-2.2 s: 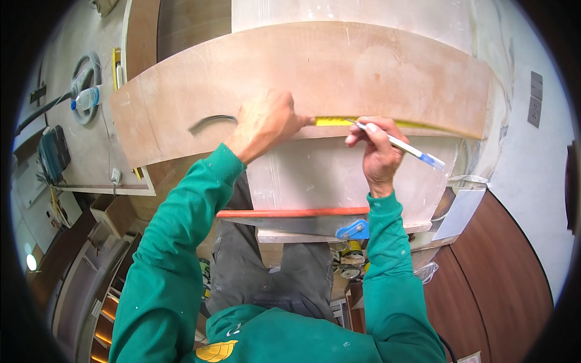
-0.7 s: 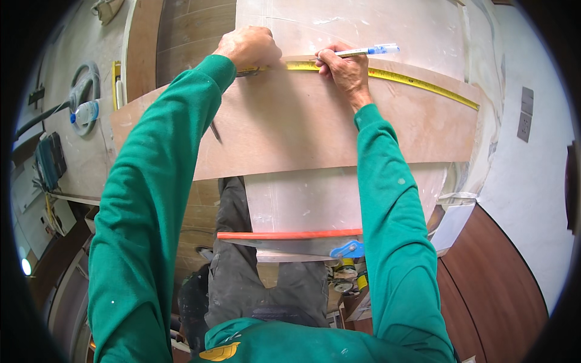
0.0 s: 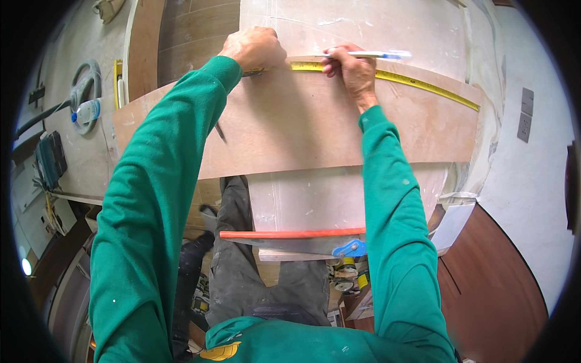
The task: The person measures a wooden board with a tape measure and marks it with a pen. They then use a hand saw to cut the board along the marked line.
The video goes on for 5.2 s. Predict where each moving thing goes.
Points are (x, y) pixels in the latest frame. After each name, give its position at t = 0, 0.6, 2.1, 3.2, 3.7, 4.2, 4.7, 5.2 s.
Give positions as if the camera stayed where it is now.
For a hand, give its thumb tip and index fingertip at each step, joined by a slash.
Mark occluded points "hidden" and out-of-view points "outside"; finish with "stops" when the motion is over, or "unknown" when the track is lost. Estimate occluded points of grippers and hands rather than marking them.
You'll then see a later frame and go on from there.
yellow and black tape measure: (268, 67) (357, 172) (345, 213) stops
white and blue pen: (365, 54) (484, 227) hidden (326, 187) (316, 192) (316, 199) (315, 205) (313, 201)
hand saw with blue handle: (309, 246) (309, 246) (323, 281) (289, 148) (285, 136) (294, 144) (297, 143) (297, 137)
orange saw blade guard: (292, 234) (292, 234) (299, 272) (297, 227) (297, 233) stops
left hand: (277, 60)/(266, 52) (358, 187)/(372, 124) (269, 234)/(287, 229) (292, 226)/(290, 234) (266, 183)/(257, 169) (300, 149)/(298, 95) (302, 153)/(303, 100) (302, 148)/(303, 96)
right hand: (339, 49)/(330, 52) (485, 207)/(481, 183) (353, 326)/(353, 320) (304, 195)/(297, 193) (301, 191)/(298, 194) (307, 198)/(302, 197) (307, 202)/(301, 198) (305, 197)/(297, 199)

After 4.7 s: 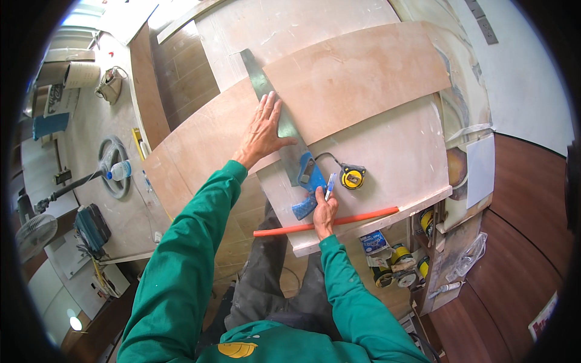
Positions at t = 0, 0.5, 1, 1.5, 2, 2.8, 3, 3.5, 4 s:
white and blue pen: (330, 187) (326, 183) (323, 181) (318, 183) (315, 183) (317, 181) (316, 182) (321, 186) (315, 74)
left hand: (294, 141)/(276, 99) (293, 137)/(275, 97) (289, 141)/(273, 94) (284, 142)/(271, 93) (282, 143)/(269, 93) unknown
right hand: (319, 186)/(316, 186) (316, 182)/(312, 187) (313, 181)/(310, 188) (310, 182)/(307, 191) (308, 182)/(305, 192) (308, 182)/(306, 191) (308, 183)/(306, 192) (318, 186)/(317, 195) (292, 67)/(289, 72)

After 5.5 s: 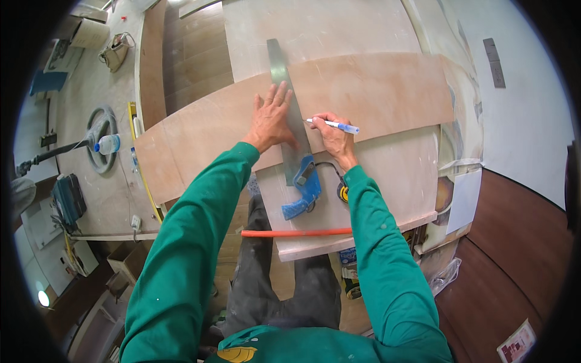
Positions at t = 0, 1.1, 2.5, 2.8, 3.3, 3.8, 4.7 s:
yellow and black tape measure: (343, 191) (345, 188) (386, 196) stops
white and blue pen: (334, 124) (343, 185) (390, 191) (343, 186) (320, 165) (318, 170) (314, 171)
left hand: (294, 146)/(288, 91) (316, 207)/(300, 198) (307, 194)/(290, 190) (308, 187)/(293, 181) (300, 187)/(289, 177) (293, 143)/(283, 104) (288, 147)/(278, 102)
right hand: (316, 118)/(313, 122) (340, 198)/(350, 174) (380, 196)/(390, 187) (336, 189)/(333, 188) (308, 169)/(313, 171) (307, 170)/(311, 175) (303, 173)/(305, 177)

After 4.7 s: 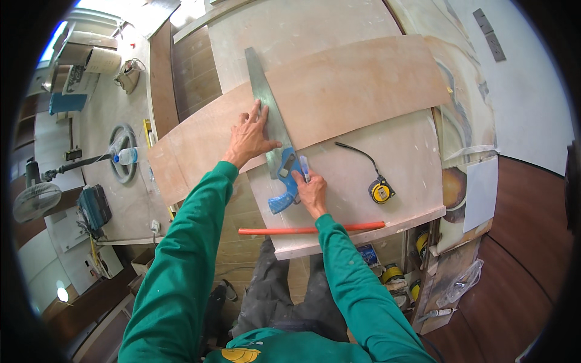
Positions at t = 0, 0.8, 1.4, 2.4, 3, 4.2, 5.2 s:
white and blue pen: (305, 170) (303, 174) (306, 177) (303, 173) (302, 170) (292, 73) (302, 96)
right hand: (293, 172)/(298, 176) (293, 175)/(297, 174) (294, 176)/(297, 178) (293, 173)/(296, 174) (297, 170)/(300, 172) (275, 70)/(275, 74) (285, 95)/(286, 97)

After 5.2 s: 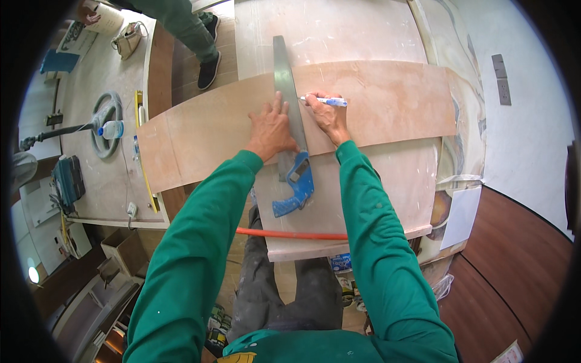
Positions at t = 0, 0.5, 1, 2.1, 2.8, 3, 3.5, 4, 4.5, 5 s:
white and blue pen: (325, 101) (332, 143) (384, 170) (397, 245) outside outside outside (385, 360) (338, 218) (348, 204)
hand saw with blue handle: (294, 129) (294, 129) (291, 130) (370, 179) (373, 352) outside outside (373, 343) (327, 176) (332, 167)
orange saw blade guard: (307, 236) (307, 236) (307, 236) (299, 234) (235, 269) (224, 270) (202, 269) (232, 260) (246, 162) (290, 144)
left hand: (293, 152)/(284, 103) (293, 151)/(282, 103) (292, 151)/(282, 102) (288, 245)/(290, 234) (234, 273)/(236, 273) (217, 259)/(226, 264) (197, 289)/(212, 274) (232, 263)/(234, 265) (250, 173)/(248, 174) (291, 165)/(279, 162)
right hand: (308, 96)/(307, 98) (316, 138)/(314, 140) (366, 160)/(359, 154) (374, 249)/(377, 234) outside outside outside (365, 360)/(369, 352) (321, 219)/(323, 212) (343, 201)/(354, 204)

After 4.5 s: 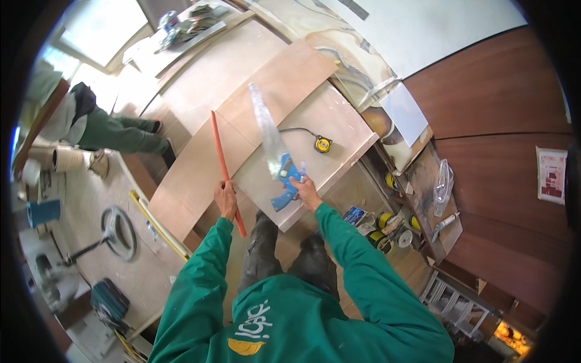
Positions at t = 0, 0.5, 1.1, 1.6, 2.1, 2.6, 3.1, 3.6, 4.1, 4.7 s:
yellow and black tape measure: (322, 143) (322, 143) (338, 163) (341, 255) (394, 294) (433, 276) (468, 255) (484, 241) (478, 242) (456, 240)
white and blue pen: (302, 172) (310, 163) (346, 163) (365, 254) (433, 288) (457, 306) (510, 246) (500, 220) (485, 225) (470, 182)
orange saw blade guard: (226, 176) (247, 153) (253, 152) stops
left hand: (232, 181)/(232, 184) (255, 164)/(249, 169) (274, 168)/(272, 170) (351, 237)/(351, 245) (401, 296)/(397, 290) (444, 303)/(437, 299) (474, 249)/(470, 246) (489, 234)/(484, 231) (482, 230)/(477, 236) (461, 220)/(452, 226)
right hand: (292, 179)/(292, 175) (304, 163)/(314, 161) (338, 159)/(331, 163) (359, 262)/(357, 250) (432, 293)/(428, 287) (443, 304)/(445, 301) (518, 241)/(516, 237) (510, 214)/(509, 210) (491, 221)/(488, 219) (475, 179)/(474, 178)

